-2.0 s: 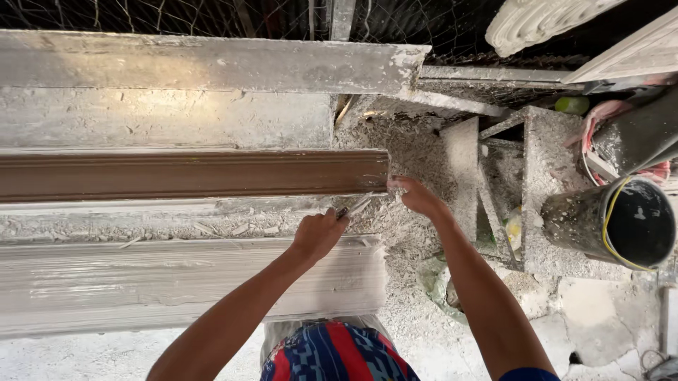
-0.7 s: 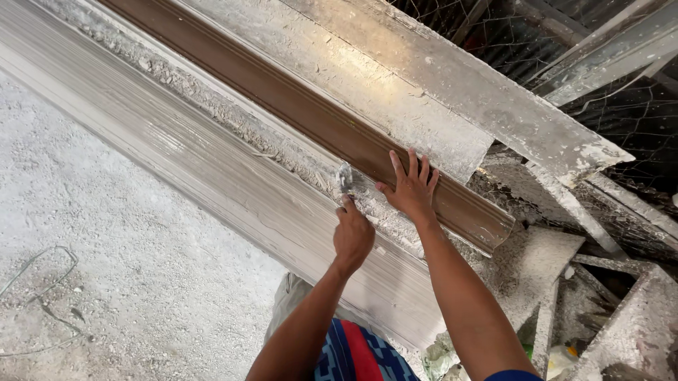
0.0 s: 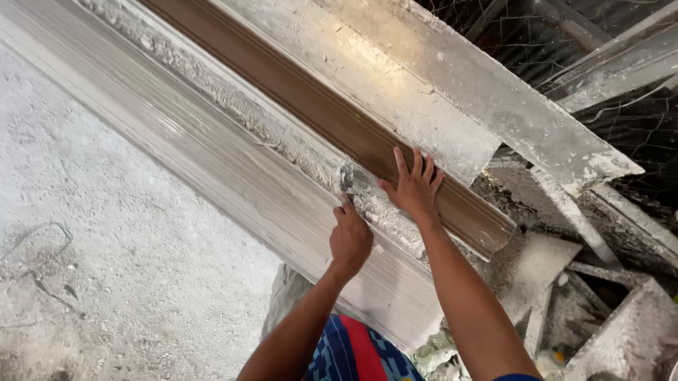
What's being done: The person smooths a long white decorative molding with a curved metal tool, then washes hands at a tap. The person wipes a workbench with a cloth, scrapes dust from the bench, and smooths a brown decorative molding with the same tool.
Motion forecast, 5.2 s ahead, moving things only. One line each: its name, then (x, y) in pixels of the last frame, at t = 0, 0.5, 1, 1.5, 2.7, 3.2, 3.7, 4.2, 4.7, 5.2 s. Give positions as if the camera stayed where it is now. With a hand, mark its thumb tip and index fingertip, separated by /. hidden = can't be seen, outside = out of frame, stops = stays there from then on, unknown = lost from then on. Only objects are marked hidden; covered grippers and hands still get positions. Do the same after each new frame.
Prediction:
metal scraper with purple handle: (347, 184) (347, 187) (352, 180) (314, 148) (224, 79) (227, 79) (178, 43) outside outside outside
left hand: (363, 221)/(343, 196) (360, 225)/(341, 199) (361, 206)/(346, 189) (340, 188)/(320, 170) (246, 111)/(238, 101) (234, 97)/(219, 86) (186, 67)/(181, 59) (119, 16)/(118, 11) outside outside
right hand: (377, 182)/(397, 149) (378, 184)/(397, 151) (379, 185)/(398, 153) (379, 183)/(397, 152) (392, 184)/(417, 151) (301, 125)/(328, 92) (309, 131)/(336, 101) (203, 49)/(221, 15) (196, 22)/(209, 3) (211, 30)/(224, 12)

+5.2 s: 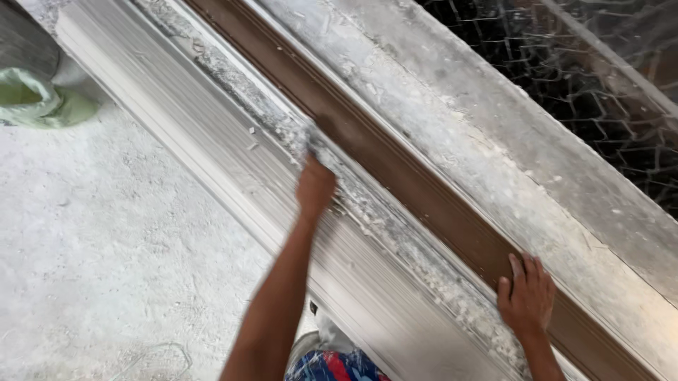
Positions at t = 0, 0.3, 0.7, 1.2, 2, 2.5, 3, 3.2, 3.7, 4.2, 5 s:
metal scraper with purple handle: (311, 146) (280, 108) (248, 77) (239, 70) (182, 21) outside outside outside (232, 5) outside outside
left hand: (320, 162)/(314, 161) (301, 145)/(288, 134) (265, 109)/(259, 105) (243, 89)/(237, 85) (179, 28)/(178, 28) (181, 26)/(174, 20) (176, 1)/(178, 5) (207, 1)/(219, 15) (231, 25)/(236, 18) (230, 4)/(238, 1) outside
right hand: (503, 274)/(513, 253) (443, 215)/(450, 195) (351, 143)/(363, 120) (365, 149)/(375, 128) (319, 99)/(330, 81) (331, 106)/(341, 89) (292, 70)/(306, 63) (212, 26)/(235, 20) (224, 2)/(240, 7) outside outside

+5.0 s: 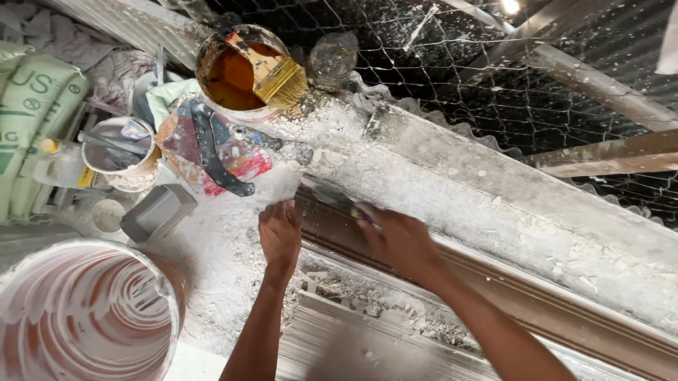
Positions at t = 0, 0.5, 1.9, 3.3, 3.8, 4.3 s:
metal scraper with purple handle: (344, 203) (415, 245) hidden (423, 225) (334, 200) (348, 201)
left hand: (293, 204)/(291, 204) (318, 223)/(315, 218) (333, 216)/(327, 204) (329, 224)/(305, 207) (340, 218)/(348, 221) (344, 206)/(353, 192)
right hand: (369, 229)/(364, 206) (425, 261)/(422, 240) (343, 234)/(342, 209) (429, 226)/(423, 225) (354, 236)/(346, 226) (547, 304)/(572, 307)

